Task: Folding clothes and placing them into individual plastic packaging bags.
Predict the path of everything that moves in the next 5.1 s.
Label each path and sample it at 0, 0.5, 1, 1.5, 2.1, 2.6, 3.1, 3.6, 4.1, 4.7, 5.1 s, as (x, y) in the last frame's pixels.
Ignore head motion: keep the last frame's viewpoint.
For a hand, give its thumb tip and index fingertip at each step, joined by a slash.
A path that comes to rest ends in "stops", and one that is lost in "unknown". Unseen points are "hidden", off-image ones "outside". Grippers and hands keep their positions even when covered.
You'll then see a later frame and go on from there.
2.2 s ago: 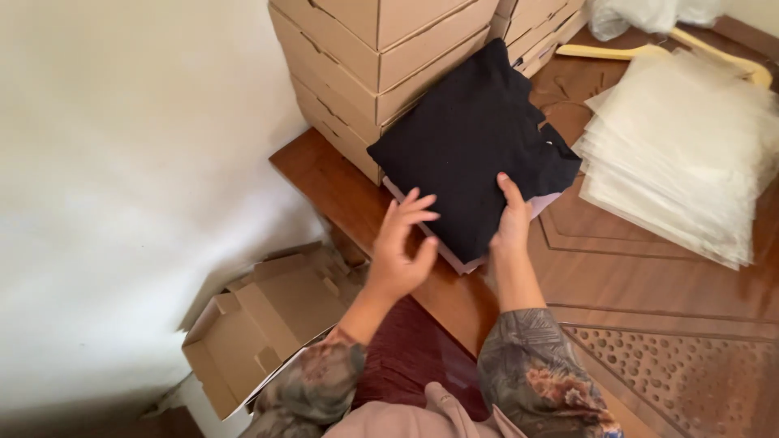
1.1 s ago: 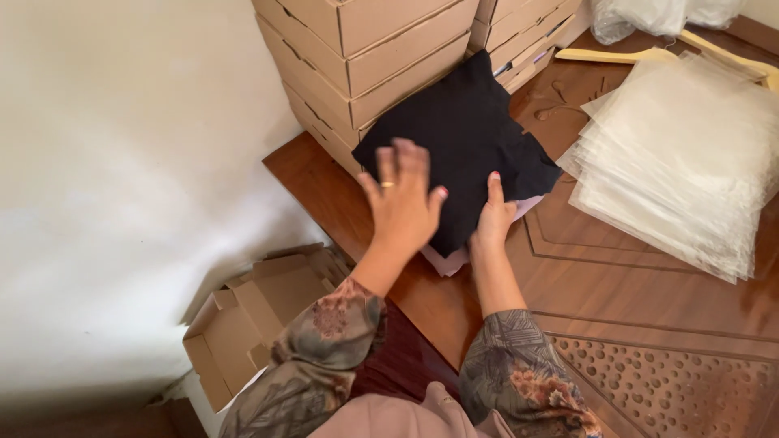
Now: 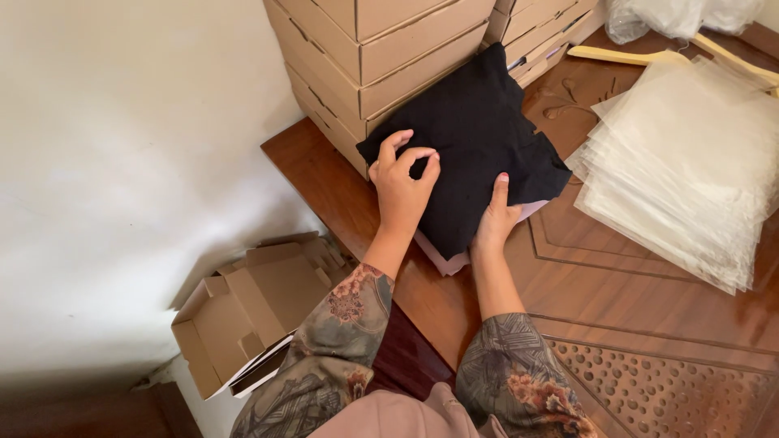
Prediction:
black folded shirt: (465, 151) (462, 150) (489, 155) (478, 170) (468, 160) (450, 160) (446, 159) (455, 182) stops
clear plastic bag: hidden hidden hidden hidden hidden hidden hidden hidden hidden (659, 223) (642, 227)
left hand: (437, 160)/(431, 153) (354, 186)/(362, 181) (435, 216)/(374, 173) (417, 216)/(365, 175) (408, 212)/(381, 176) (402, 208)/(361, 171) (399, 208)/(358, 166) (397, 212)/(357, 172) (578, 351)/(614, 336) (613, 282)/(629, 246) (612, 276)/(628, 242)
right hand: (506, 175)/(507, 172) (505, 168)/(497, 169) (519, 179)/(508, 166) (493, 202)/(495, 219) (486, 190)/(495, 217) (388, 162)/(398, 143) (389, 161)/(400, 143) (468, 260)/(475, 231) (595, 275)/(638, 263) (648, 273)/(668, 263) (649, 272)/(651, 273)

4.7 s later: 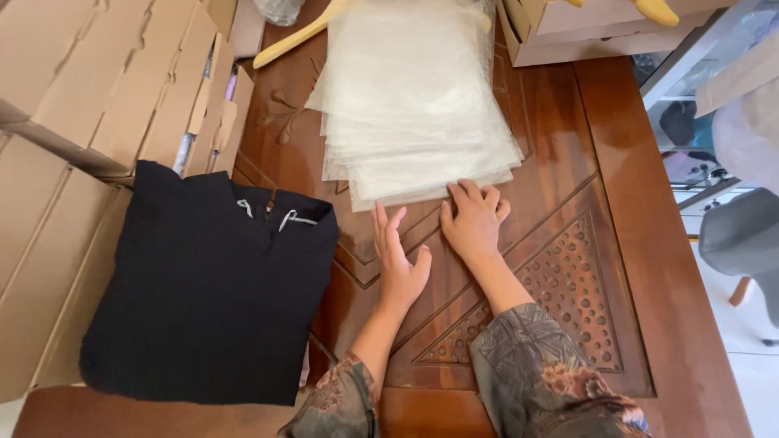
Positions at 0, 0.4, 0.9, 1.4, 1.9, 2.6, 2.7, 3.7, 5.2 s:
clear plastic bag: (426, 152) (416, 162) (444, 173) (465, 254) (497, 344) (509, 322) (513, 312) (480, 332) (480, 332)
left hand: (422, 244)/(405, 210) (418, 239)/(403, 204) (409, 231)/(376, 199) (402, 236)/(357, 203) (439, 348)/(456, 306) (379, 329)/(372, 293) (369, 325)/(362, 299) (454, 330)/(456, 296) (446, 331)/(449, 303)
right hand: (444, 206)/(450, 187) (446, 203)/(447, 204) (542, 164)/(543, 168) (470, 270)/(477, 244) (539, 322)/(546, 274) (523, 338)/(553, 327) (526, 336)/(555, 330) (330, 324)/(326, 321) (245, 291)/(235, 285)

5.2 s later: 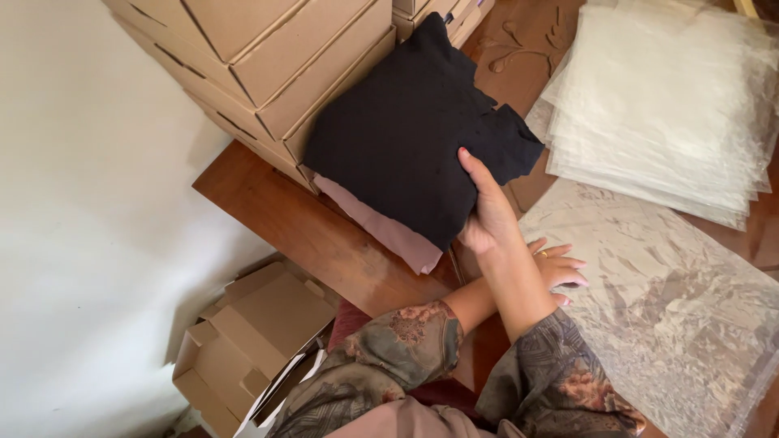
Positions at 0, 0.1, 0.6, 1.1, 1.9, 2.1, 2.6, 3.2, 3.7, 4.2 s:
black folded shirt: (414, 136) (416, 131) (411, 139) (419, 131) (681, 338) (749, 414) outside outside outside outside
clear plastic bag: (651, 304) (651, 304) (651, 304) (651, 304) (651, 304) (651, 304) (646, 296) (667, 270) (664, 268) (674, 266)
left hand: (565, 306)/(581, 285) (557, 297)/(575, 274) (355, 203)/(390, 185) (389, 160)/(409, 147) (629, 334)/(659, 299) (761, 421)/(778, 379) (713, 410)/(723, 339) (728, 426)/(754, 378) (718, 374)/(707, 363) (723, 377)/(734, 375)
right hand: (465, 155)/(444, 149) (464, 149)/(442, 144) (465, 165)/(439, 152) (469, 255)/(444, 260) outside/(713, 353) outside outside outside outside outside

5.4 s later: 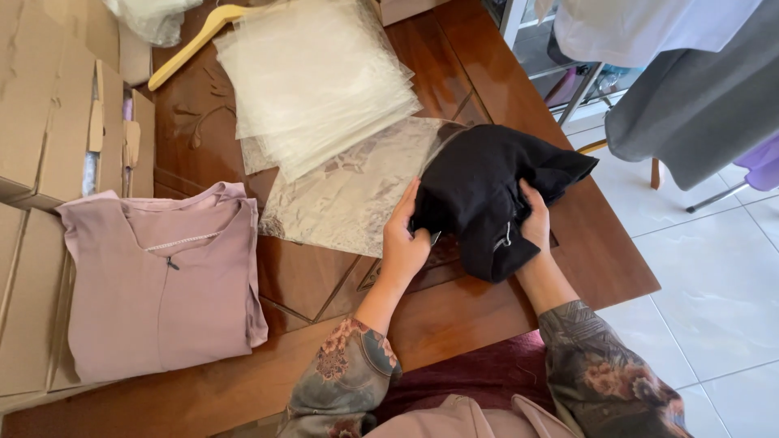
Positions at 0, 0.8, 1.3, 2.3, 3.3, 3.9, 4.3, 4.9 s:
black folded shirt: (493, 192) (472, 215) (468, 230) (465, 230) (459, 245) (463, 237) (456, 232) (461, 229)
clear plastic bag: (363, 189) (358, 196) (357, 201) (377, 210) (379, 236) (419, 226) stops
left hand: (414, 232)/(421, 180) (403, 197)/(393, 166) (408, 195)/(412, 167) (441, 235)/(468, 189) (477, 230)/(485, 174) (532, 271)/(555, 227) (550, 285)/(571, 245) (556, 288)/(574, 248)
right hand: (522, 181)/(499, 174) (500, 217)/(512, 179) (503, 235)/(514, 199) (498, 224)/(503, 202) (494, 245)/(495, 217) (513, 237)/(508, 222) (551, 239)/(534, 223) (532, 254)/(508, 246)

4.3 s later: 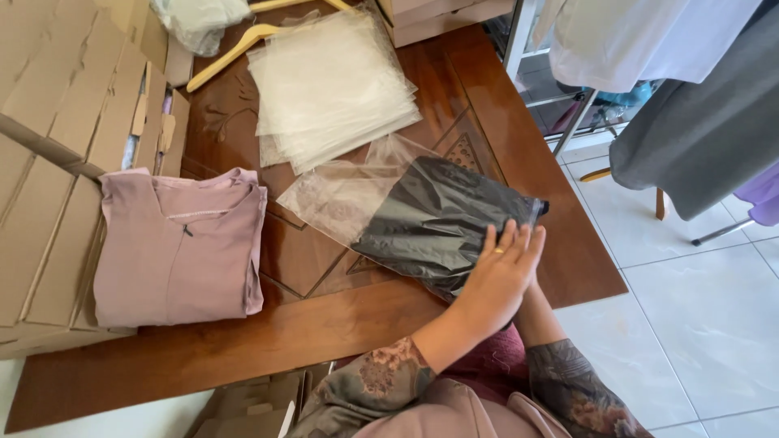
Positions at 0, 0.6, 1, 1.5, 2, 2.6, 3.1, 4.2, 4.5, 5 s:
black folded shirt: (448, 226) (452, 224) (446, 223) (425, 207) (425, 217) (393, 209) (445, 246) (407, 222) (413, 230) (427, 234)
clear plastic bag: (411, 217) (413, 216) (419, 214) (400, 201) (404, 211) (384, 206) (435, 236) (424, 220) (429, 218) (425, 227)
left hand: (518, 263)/(536, 227) (522, 266)/(538, 229) (469, 292)/(480, 248) (482, 224)/(484, 194) (485, 273)/(500, 235) (449, 248)/(451, 206) (587, 294)/(626, 258) (364, 295)/(347, 301) (350, 254)/(347, 230) (414, 291)/(371, 248)
right hand: (534, 237)/(521, 222) (516, 250)/(496, 242) (485, 246)/(476, 241) (466, 248)/(463, 229) (460, 248)/(455, 228) (449, 228)/(446, 214) (469, 250)/(466, 236) (513, 173)/(475, 175) (603, 219)/(602, 212) (483, 209)/(470, 195)

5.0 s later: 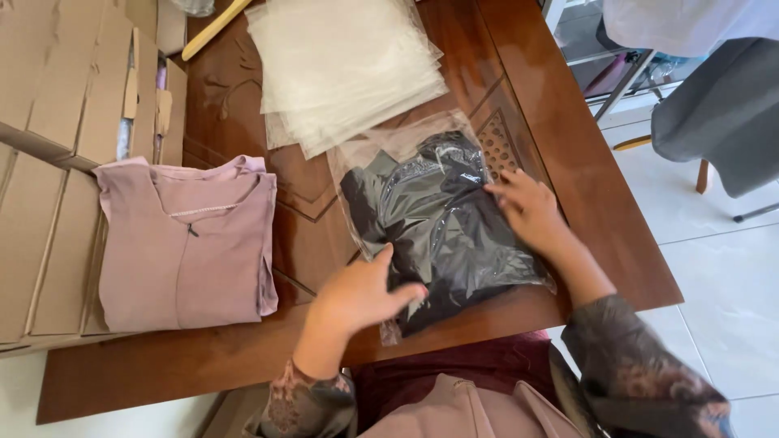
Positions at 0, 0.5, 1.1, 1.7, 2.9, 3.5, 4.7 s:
black folded shirt: (441, 229) (437, 244) (388, 162) (395, 163) (414, 203) (401, 195) (408, 194)
clear plastic bag: (438, 221) (433, 232) (375, 121) (390, 135) (414, 203) (399, 195) (406, 194)
left hand: (425, 298)/(378, 244) (349, 170)/(352, 181) (243, 118)/(253, 117) (275, 154)/(290, 134) (311, 142)/(323, 165) (365, 169)/(331, 112) (390, 203)/(365, 135)
right hand: (503, 202)/(490, 186) (473, 140)/(470, 144) (534, 34)/(524, 41) (524, 87)/(489, 76) (474, 103)/(484, 116) (429, 143)/(428, 87) (397, 222)/(384, 149)

